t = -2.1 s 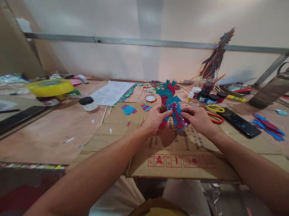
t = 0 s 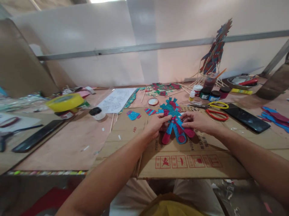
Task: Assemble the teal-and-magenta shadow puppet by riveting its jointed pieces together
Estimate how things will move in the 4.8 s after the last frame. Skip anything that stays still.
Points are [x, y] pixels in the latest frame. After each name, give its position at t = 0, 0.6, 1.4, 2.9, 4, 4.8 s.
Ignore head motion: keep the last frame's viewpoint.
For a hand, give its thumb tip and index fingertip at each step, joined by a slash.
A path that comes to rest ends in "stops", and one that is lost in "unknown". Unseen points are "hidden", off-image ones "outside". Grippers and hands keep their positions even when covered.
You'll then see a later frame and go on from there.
teal-and-magenta puppet body with legs: [174, 119] [172, 123] [172, 128] stops
striped teal-and-magenta arm piece: hidden hidden [153, 120] [153, 119] [169, 113] [174, 119]
left hand: [175, 117]/[169, 120] [172, 120]/[167, 128] [155, 115]/[154, 118] [153, 126]/[152, 122] [171, 117]/[169, 116] [176, 120]/[171, 124]
right hand: [181, 127]/[180, 123] [183, 118]/[185, 122] [192, 105]/[193, 110] [189, 113]/[188, 116] [184, 117]/[182, 119] [180, 114]/[184, 127]

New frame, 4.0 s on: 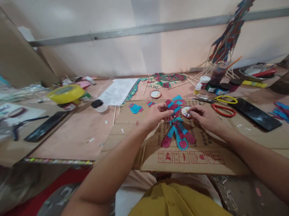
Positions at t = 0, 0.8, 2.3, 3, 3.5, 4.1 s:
striped teal-and-magenta arm piece: [174, 110] [180, 116] stops
left hand: [175, 113]/[173, 111] [180, 116]/[174, 119] [178, 117]/[173, 121] [178, 118]/[172, 121] [178, 117]/[173, 120] [177, 116]/[172, 119]
right hand: [189, 113]/[186, 114] [185, 111]/[188, 123] [185, 116]/[189, 125] stops

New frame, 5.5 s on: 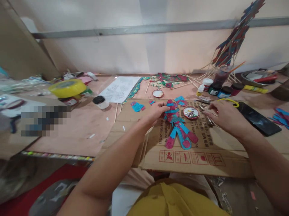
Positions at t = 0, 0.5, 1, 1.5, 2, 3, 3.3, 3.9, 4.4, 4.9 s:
striped teal-and-magenta arm piece: [172, 109] [172, 107] [173, 108] [175, 107] [172, 109] [169, 111] [171, 113] [175, 114] [177, 115] [178, 115]
silver hole punch pliers: [207, 113] [206, 110] [203, 104] [198, 112] [193, 111] [192, 113] [192, 113] [193, 114] [193, 114] [194, 116]
left hand: [172, 109]/[169, 110] [172, 107]/[169, 107] [174, 109]/[169, 108] [175, 107]/[170, 108] [176, 112]/[175, 113] [174, 113]/[176, 113] [173, 112]/[176, 114] [174, 114]/[176, 115] stops
right hand: [202, 112]/[207, 113] [209, 114]/[212, 117] [209, 101]/[209, 107] [195, 116]/[195, 120] [197, 116]/[196, 117] [199, 117]/[198, 116] [200, 117]/[198, 116] [197, 118]/[196, 117] [198, 119]/[197, 117] [199, 119]/[197, 119]

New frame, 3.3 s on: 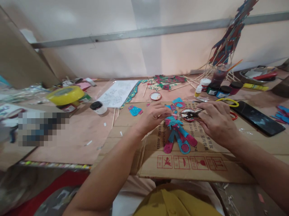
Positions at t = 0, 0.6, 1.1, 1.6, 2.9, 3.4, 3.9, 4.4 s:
striped teal-and-magenta arm piece: [168, 116] [173, 117] [174, 118] [175, 118] [175, 118] [176, 119] [175, 120] [176, 122]
silver hole punch pliers: [190, 115] [190, 116] [190, 117] [191, 119] [191, 119] [191, 119] [191, 119] [190, 122]
left hand: [171, 115]/[174, 117] [171, 117]/[173, 118] [172, 118]/[173, 119] [172, 118]/[173, 119] [171, 118]/[173, 119] [172, 120]/[173, 120] [172, 120]/[174, 120] [173, 122]/[175, 123]

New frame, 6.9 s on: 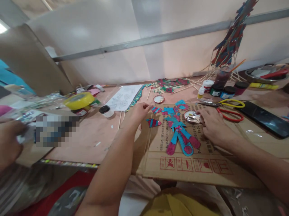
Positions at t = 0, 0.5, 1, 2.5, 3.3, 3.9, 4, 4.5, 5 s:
striped teal-and-magenta arm piece: [156, 110] [156, 111] hidden [180, 120] [179, 123] [180, 124] [180, 124] [179, 124] [179, 127]
silver hole punch pliers: [196, 118] [195, 117] [195, 118] [195, 120] [194, 123] [194, 124] [193, 124] [194, 124] [193, 127]
right hand: [204, 122]/[196, 117] [203, 125]/[196, 119] [205, 124]/[196, 116] [204, 116]/[197, 107] [203, 117]/[194, 109] [202, 118]/[195, 111] [201, 118]/[195, 112] [201, 118]/[194, 111] [201, 120]/[193, 114]

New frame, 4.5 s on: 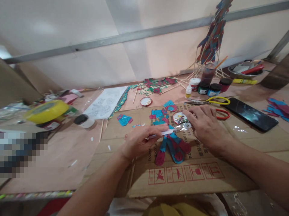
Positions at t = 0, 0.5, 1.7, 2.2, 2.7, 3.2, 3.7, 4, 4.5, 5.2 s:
striped teal-and-magenta arm piece: [166, 132] [166, 136] [168, 139] [168, 136] [171, 137] [171, 141] [171, 143] [170, 143] [171, 144] hidden
silver hole punch pliers: [183, 127] [182, 130] [181, 132] [183, 129] [183, 131] [182, 136] [182, 138] [182, 139] [182, 140] [183, 141]
left hand: [160, 137]/[163, 138] [163, 141]/[167, 141] [166, 143]/[168, 144] [165, 141]/[167, 142] [166, 140]/[168, 142] [165, 144]/[168, 146] [165, 147]/[169, 148] stops
right hand: [190, 120]/[183, 113] [190, 122]/[182, 116] [188, 123]/[181, 118] [187, 124]/[180, 120] [188, 123]/[179, 120] [187, 124]/[178, 121] [185, 127]/[178, 124] [186, 127]/[178, 126] [185, 129]/[181, 129] [185, 130]/[182, 131]

